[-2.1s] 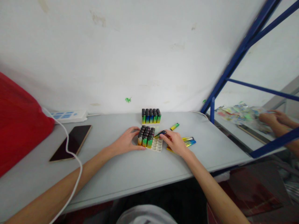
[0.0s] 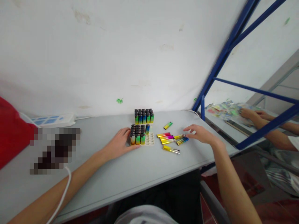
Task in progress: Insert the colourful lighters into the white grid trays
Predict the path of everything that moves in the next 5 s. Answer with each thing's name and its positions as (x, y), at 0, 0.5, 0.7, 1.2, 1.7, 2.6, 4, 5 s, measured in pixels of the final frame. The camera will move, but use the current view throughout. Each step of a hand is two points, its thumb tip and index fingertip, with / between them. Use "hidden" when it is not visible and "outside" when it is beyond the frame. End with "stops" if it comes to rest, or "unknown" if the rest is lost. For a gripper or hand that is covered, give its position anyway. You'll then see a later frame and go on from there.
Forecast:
silver and gold lighter: (179, 137) (179, 130) (180, 124) (165, 131) (160, 135) (151, 135) (149, 132) (149, 132)
magenta and yellow lighter: (167, 138) (167, 138) (167, 138) (167, 138) (167, 138) (167, 138) (167, 138) (172, 128)
right hand: (185, 135)/(183, 134) (179, 128)/(181, 127) (181, 118)/(180, 118) (162, 121)/(167, 137) (158, 123)/(157, 133) (148, 134)/(153, 137) (176, 133)/(175, 132) (171, 121)/(171, 120)

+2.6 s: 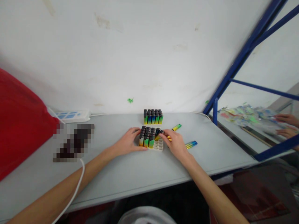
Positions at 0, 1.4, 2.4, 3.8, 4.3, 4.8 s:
magenta and yellow lighter: (176, 140) (176, 140) (182, 130) hidden (162, 136) (159, 136)
right hand: (156, 134)/(161, 138) (184, 136)/(183, 135) (181, 123)/(180, 122) unknown

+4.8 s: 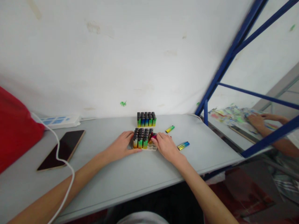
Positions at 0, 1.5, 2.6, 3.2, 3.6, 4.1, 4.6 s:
green and yellow lighter: (170, 129) (167, 133) (159, 140) (152, 141) stops
red and yellow lighter: (163, 137) (163, 137) (163, 137) (163, 137) (163, 137) (170, 132) (167, 130)
right hand: (150, 140)/(152, 142) (165, 126)/(164, 136) (152, 133)/(161, 141) (149, 143)/(152, 144) (169, 137)/(168, 136) (167, 131)/(169, 131) (162, 126)/(164, 135)

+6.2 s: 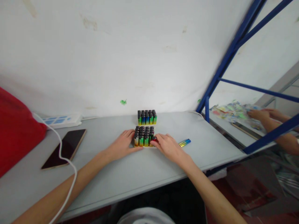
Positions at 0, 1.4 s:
right hand: (149, 143)/(153, 144) (174, 126)/(175, 126)

